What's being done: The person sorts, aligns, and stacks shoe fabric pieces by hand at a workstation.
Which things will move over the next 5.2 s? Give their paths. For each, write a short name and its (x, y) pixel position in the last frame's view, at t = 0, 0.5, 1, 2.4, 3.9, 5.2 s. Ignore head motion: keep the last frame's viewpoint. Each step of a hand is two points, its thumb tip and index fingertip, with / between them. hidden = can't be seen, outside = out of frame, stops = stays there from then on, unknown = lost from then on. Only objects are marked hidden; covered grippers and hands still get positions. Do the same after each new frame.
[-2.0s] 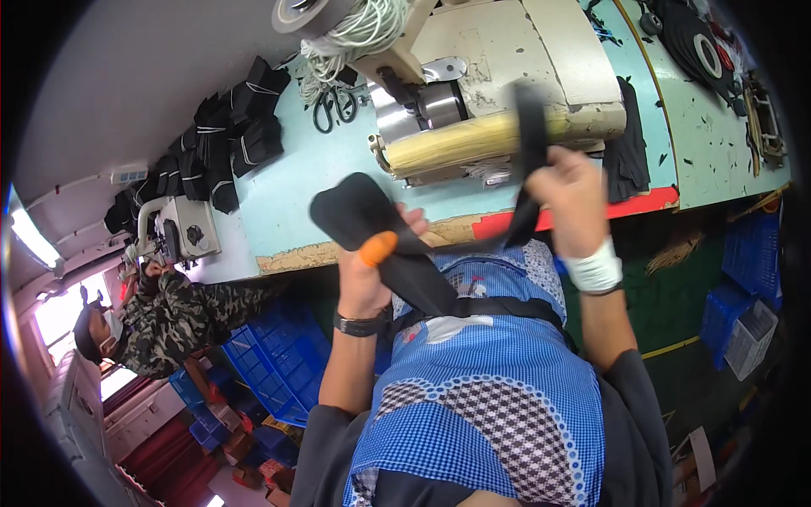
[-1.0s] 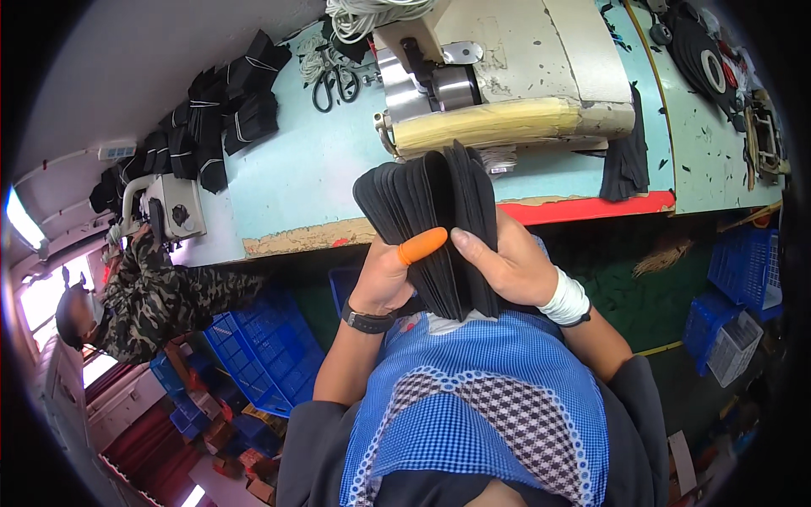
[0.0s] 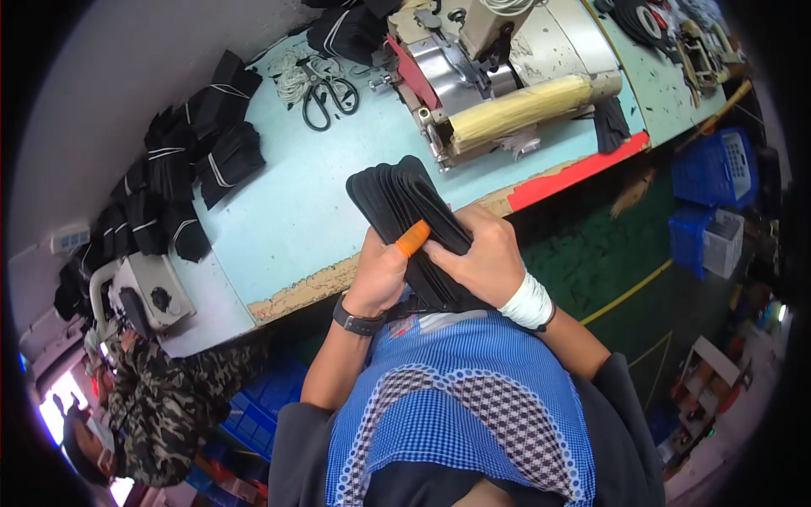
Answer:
stack of black fabric strips: (408, 222) (400, 232) (565, 282) (564, 277) (584, 240) (549, 249)
left hand: (425, 224)/(432, 206) (436, 240)/(441, 213) (581, 274)/(577, 248) (556, 276)/(562, 264) (589, 252)/(585, 233) (545, 258)/(556, 237)
right hand: (435, 246)/(450, 227) (530, 228)/(526, 224) (661, 255)/(652, 246) (564, 302)/(562, 269) (591, 253)/(582, 240) (554, 268)/(553, 248)

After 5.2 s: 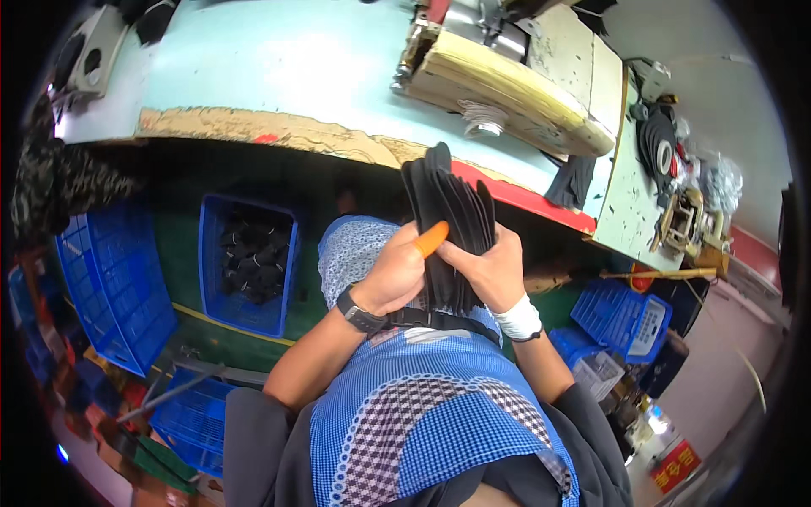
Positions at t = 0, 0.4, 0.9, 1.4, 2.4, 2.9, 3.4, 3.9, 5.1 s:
stack of black fabric strips: (450, 222) (486, 223) (506, 252) (493, 261) (335, 188) (263, 223) (290, 238) (409, 202) (512, 250)
left hand: (441, 223)/(464, 216) (471, 224)/(486, 207) (497, 258)/(510, 234) (478, 271)/(491, 251) (317, 193)/(352, 188) (276, 253)/(300, 206) (308, 266)/(320, 229) (436, 248)/(434, 206) (511, 154)/(504, 127)
right hand: (443, 244)/(452, 228) (470, 238)/(472, 227) (496, 266)/(498, 248) (489, 276)/(486, 256) (307, 223)/(336, 179) (268, 280)/(281, 229) (283, 300)/(303, 239) (349, 256)/(371, 220) (523, 314)/(482, 282)

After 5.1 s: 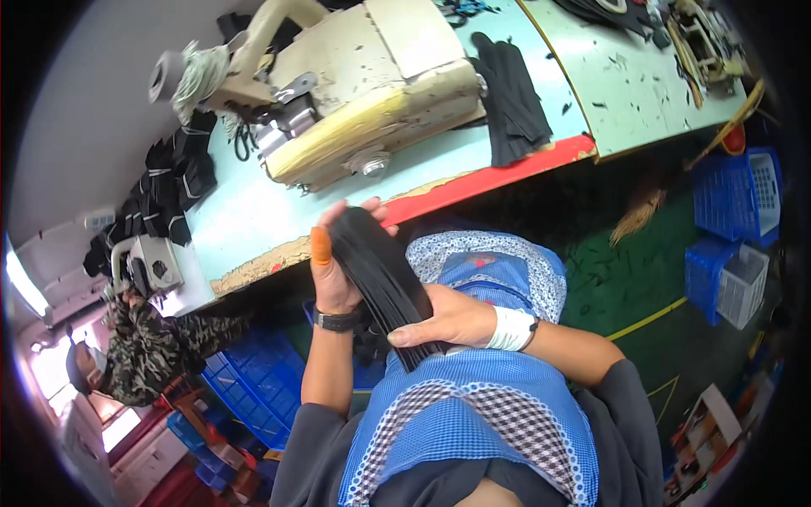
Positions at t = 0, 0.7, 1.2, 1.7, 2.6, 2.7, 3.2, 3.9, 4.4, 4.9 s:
stack of black fabric strips: (383, 281) (275, 229) (250, 218) (257, 226) (287, 202) (289, 204) (293, 200) (302, 204) stops
left hand: (316, 225)/(335, 188) (246, 173)/(269, 156) (236, 173)/(248, 160) (238, 180)/(254, 158) (281, 154)/(290, 157) (288, 155)/(293, 156) (283, 154)/(292, 157) (292, 168)/(298, 164) (284, 164)/(293, 164) (286, 163)/(294, 159)
right hand: (392, 338)/(380, 316) (288, 209)/(269, 232) (240, 253)/(253, 239) (267, 213)/(258, 248) (301, 224)/(308, 224) (299, 225)/(305, 232) (300, 220)/(302, 227) (298, 222)/(304, 219) (297, 219)/(305, 214) (300, 217)/(305, 211)

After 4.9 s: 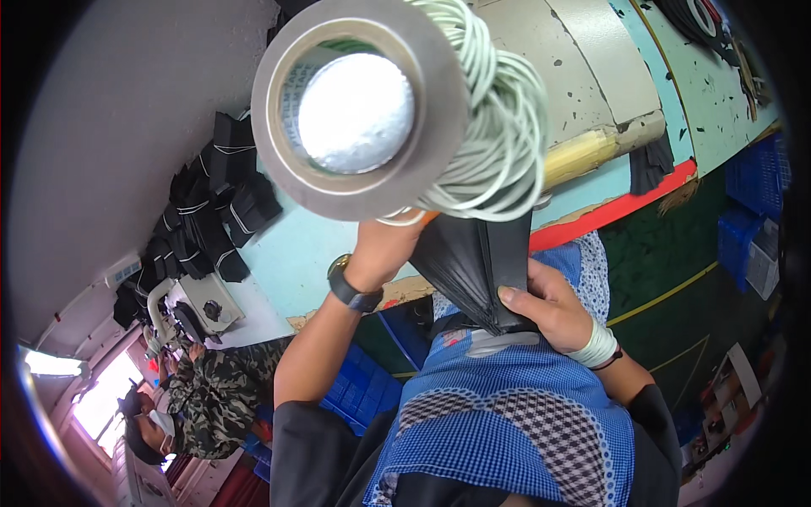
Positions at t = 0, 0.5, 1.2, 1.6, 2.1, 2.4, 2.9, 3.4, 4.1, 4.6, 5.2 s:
stack of black fabric strips: (479, 260) (483, 259) (490, 256) (489, 251) (489, 247) (496, 245) (501, 243) (507, 243) (556, 245) (536, 273) (492, 313)
left hand: (437, 203)/(435, 191) (437, 209)/(431, 194) (438, 205)/(435, 195) (432, 203)/(434, 197) (437, 203)/(440, 195) (433, 199)/(438, 192) (431, 200)/(435, 199) (432, 205)/(436, 203) (566, 251)/(576, 237) (522, 318)/(525, 277) (470, 331)/(475, 306)

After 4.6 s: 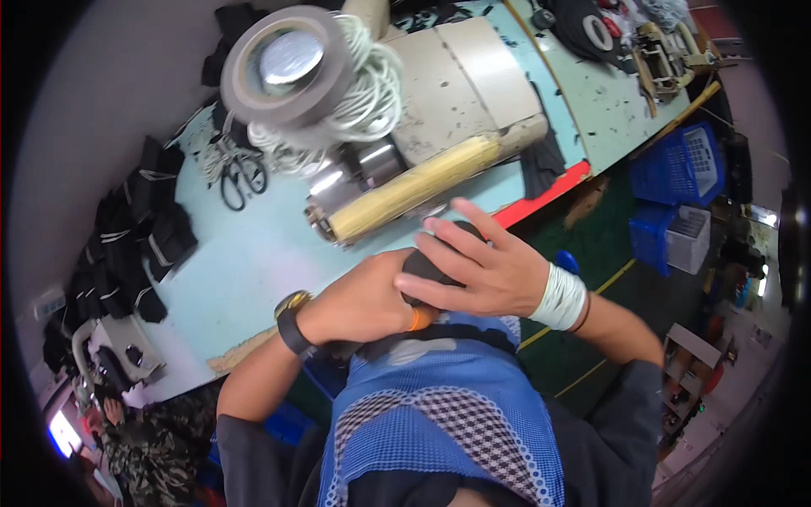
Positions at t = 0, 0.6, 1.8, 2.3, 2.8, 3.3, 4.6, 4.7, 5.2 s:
stack of black fabric strips: (437, 260) (403, 309) hidden hidden hidden (403, 310) hidden hidden hidden
black fabric strip: hidden hidden hidden hidden (445, 153) (472, 83) stops
left hand: (432, 306)/(429, 269) (385, 329)/(385, 306) (306, 224)/(310, 229) (292, 231)/(294, 242) (295, 254)/(292, 267) (374, 352)/(379, 313) (279, 231)/(285, 242) (290, 232)/(294, 242) (263, 228)/(274, 212)
right hand: (457, 283)/(415, 273) (427, 306)/(413, 284) (436, 169)/(432, 146) (443, 180)/(439, 167) (472, 162)/(464, 150) (492, 158)/(494, 148) (454, 199)/(445, 190) (433, 180)/(428, 169) (440, 184)/(433, 171)

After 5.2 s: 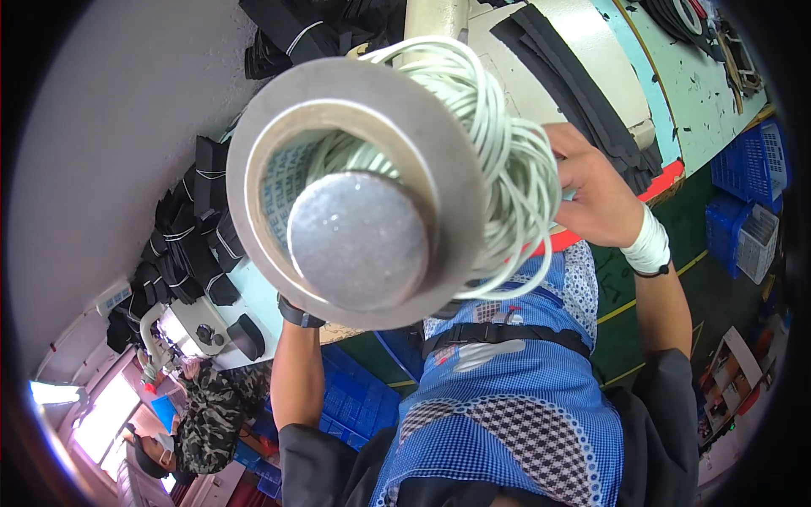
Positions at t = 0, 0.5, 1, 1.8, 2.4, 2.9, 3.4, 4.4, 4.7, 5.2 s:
stack of black fabric strips: hidden hidden hidden hidden (499, 345) (501, 344) (533, 382) (469, 270) (469, 274) (408, 294)
black fabric strip: hidden hidden (510, 293) (519, 173) (515, 99) (515, 99) hidden hidden hidden hidden
left hand: (335, 233)/(347, 212) (334, 279)/(328, 225) (319, 255)/(323, 244) (315, 232)/(336, 200) (461, 353)/(468, 338) (470, 321)/(475, 313) (506, 341)/(517, 298) (419, 225)/(406, 213) (428, 230)/(422, 226) (377, 272)/(367, 282)
right hand: (537, 208)/(530, 190) (568, 167)/(567, 145) (581, 281)/(573, 268) (566, 192)/(557, 169) (595, 149)/(596, 117) (602, 133)/(606, 102) (629, 295)/(628, 284) (492, 190)/(499, 181) (590, 174)/(592, 170) (589, 189)/(586, 169)

